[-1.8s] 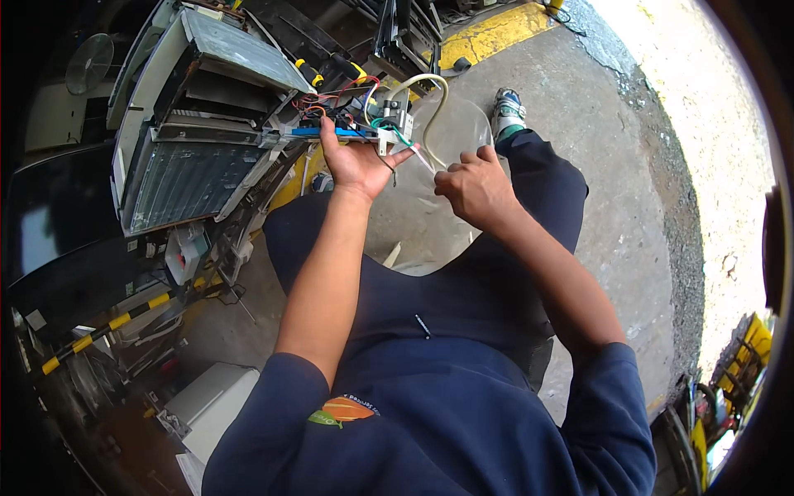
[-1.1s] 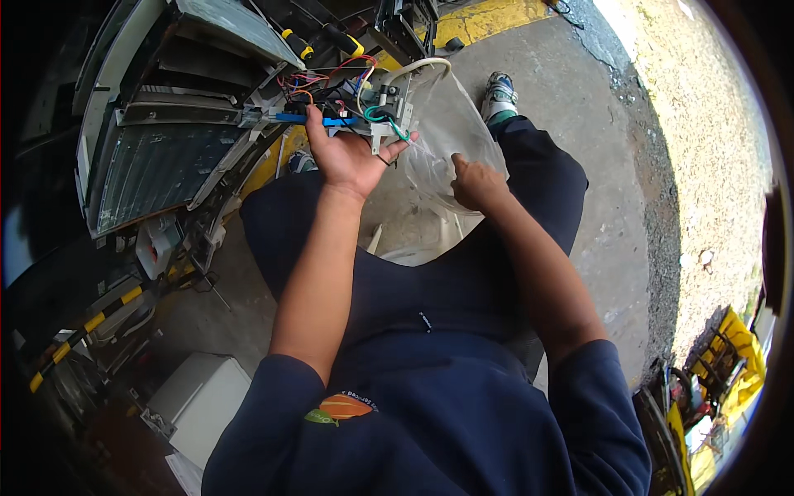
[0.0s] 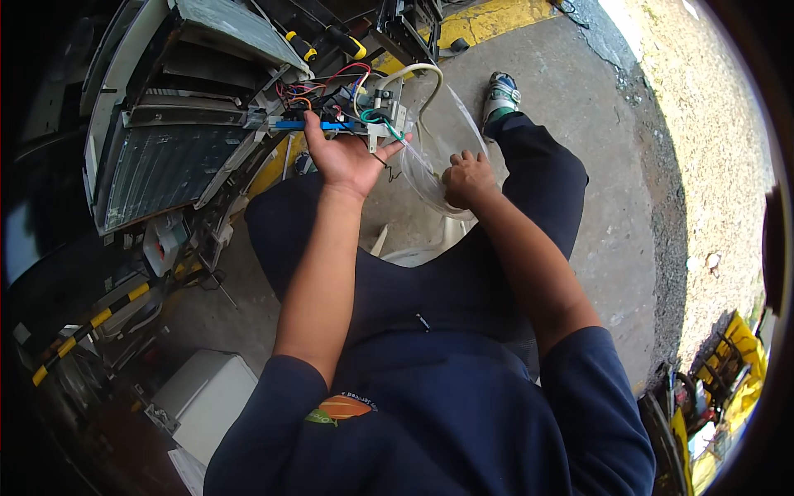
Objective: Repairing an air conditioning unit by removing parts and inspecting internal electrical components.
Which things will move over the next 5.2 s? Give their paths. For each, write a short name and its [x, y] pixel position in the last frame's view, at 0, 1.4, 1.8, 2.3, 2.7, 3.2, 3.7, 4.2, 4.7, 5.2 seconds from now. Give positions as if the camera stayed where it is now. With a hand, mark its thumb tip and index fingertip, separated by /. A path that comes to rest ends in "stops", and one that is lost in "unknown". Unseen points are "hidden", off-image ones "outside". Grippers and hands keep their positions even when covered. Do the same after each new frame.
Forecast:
metal control box with circuit board and wires: [349, 112] [341, 111] [333, 116] [338, 134] [331, 146] [330, 149] [329, 156] [334, 158] [339, 151] [333, 142]
clear plastic bag: [444, 146] [442, 153] [419, 168] [416, 199] stops
white control panel: hidden [435, 149] [432, 127] [407, 219] [394, 216] [378, 214] stops
white power cord: [428, 67] [428, 67] [428, 67] [428, 67] [428, 67] [441, 100] [443, 142] [426, 149] [410, 160] hidden
left hand: [308, 111]/[355, 90] [294, 118]/[345, 88] [293, 122]/[344, 98] [312, 135]/[354, 125] [302, 149]/[344, 140] [299, 148]/[335, 134] [299, 153]/[329, 139] [308, 150]/[334, 141] [316, 151]/[341, 144] [325, 155]/[340, 147]
right hand: [448, 184]/[452, 176] [453, 155]/[457, 148] [442, 148]/[442, 139] [421, 233]/[425, 221] [436, 139]/[439, 106] [449, 91]/[445, 87] [458, 159]/[465, 153] [436, 152]/[441, 142] [386, 128]/[387, 128] [350, 134]/[360, 125]

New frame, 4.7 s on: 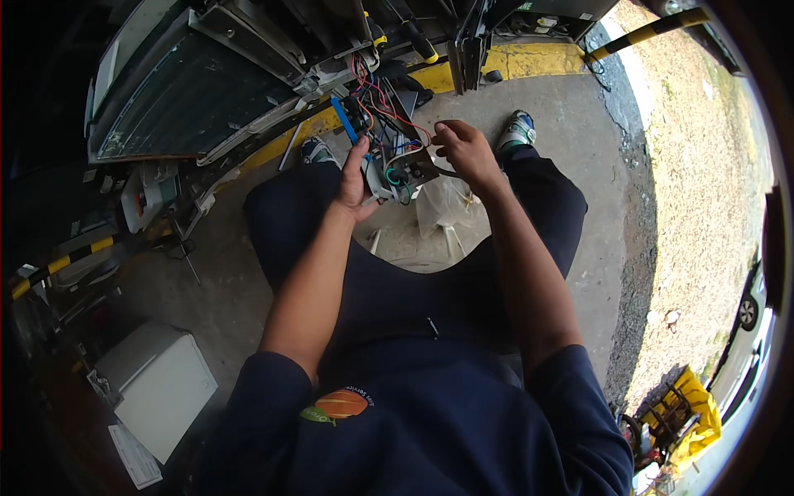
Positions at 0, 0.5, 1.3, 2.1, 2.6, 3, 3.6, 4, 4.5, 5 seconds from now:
metal control box with circuit board and wires: [386, 145] [378, 135] [379, 126] [376, 125] [377, 125] [373, 127] [378, 122] stops
left hand: [363, 138]/[389, 139] [367, 145]/[382, 142] [358, 141]/[384, 143] [357, 140]/[382, 138] [357, 138]/[377, 139] [351, 139]/[377, 142] [357, 141]/[378, 149] [356, 143]/[377, 151] [361, 145]/[379, 153] [373, 147]/[386, 148]
right hand: [438, 137]/[435, 136] [401, 132]/[410, 126] [374, 142]/[388, 131] [374, 135]/[384, 126] [376, 133]/[384, 123] [369, 133]/[381, 122] [374, 132]/[389, 119] stops

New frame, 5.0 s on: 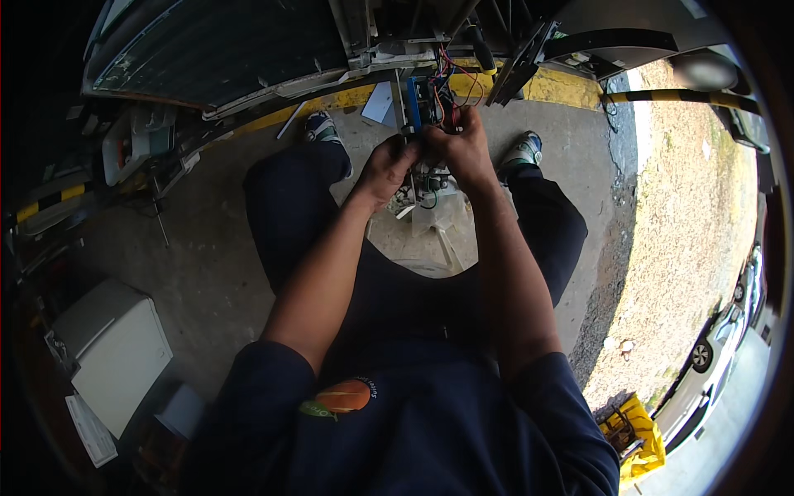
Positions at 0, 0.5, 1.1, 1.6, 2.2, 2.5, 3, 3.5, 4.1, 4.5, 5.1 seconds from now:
metal control box with circuit board and wires: [429, 122] [424, 122] [425, 132] [412, 114] [406, 112] [401, 91] [405, 109] [419, 105] [410, 93] [402, 87] [399, 73]
left hand: [419, 144]/[428, 147] [417, 145]/[428, 140] [405, 150]/[417, 138] [409, 138]/[413, 133] [410, 142]/[410, 129] [401, 123]/[408, 111] [409, 132]/[413, 119] [422, 134]/[425, 134] [424, 125]/[422, 119] [412, 123]/[411, 112] [407, 104]/[418, 96]
right hand: [429, 130]/[444, 120] [428, 132]/[436, 127] [487, 114]/[477, 105] [418, 97]/[438, 70] [409, 118]/[422, 86] [406, 103]/[414, 73] [405, 95]/[413, 83] [420, 87]/[444, 69] [414, 89]/[443, 63] [405, 83]/[430, 55] [385, 80]/[431, 50]

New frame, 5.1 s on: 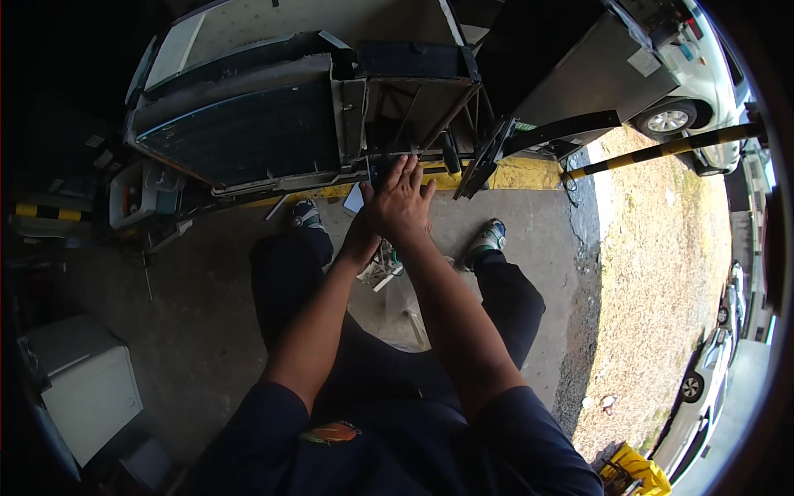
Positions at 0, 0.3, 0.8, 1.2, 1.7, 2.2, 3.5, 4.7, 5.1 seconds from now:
metal control box with circuit board and wires: [381, 177] [381, 179] [377, 178] [379, 181] [376, 183] [393, 195] stops
left hand: [386, 205]/[396, 197] [386, 203]/[396, 197] [381, 208]/[394, 201] [378, 203]/[388, 204] [365, 197]/[379, 190] [375, 189]/[383, 167] [360, 168]/[377, 176] [362, 166]/[384, 173] [355, 168]/[383, 176]
right hand: [369, 183]/[408, 157] [363, 186]/[409, 159] [352, 191]/[401, 159] [354, 199]/[401, 163] [351, 193]/[400, 159] [343, 200]/[387, 162] [481, 244]/[473, 253] [404, 201]/[415, 190] [422, 201]/[426, 199]

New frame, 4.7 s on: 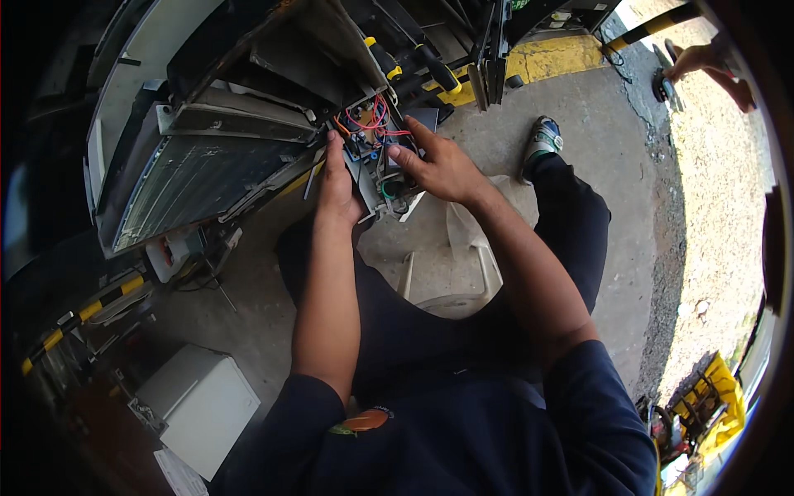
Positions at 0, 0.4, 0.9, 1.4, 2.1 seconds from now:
metal control box with circuit board and wires: [376, 155] [380, 149] [394, 171] stops
left hand: [329, 135]/[365, 126] [326, 139]/[366, 129] [419, 324]/[386, 221] [451, 343]/[556, 303] [491, 309]/[505, 282]
right hand: [392, 154]/[410, 129] [417, 142]/[431, 132] [511, 217]/[486, 208] [580, 300]/[598, 260] [539, 407]/[531, 397]

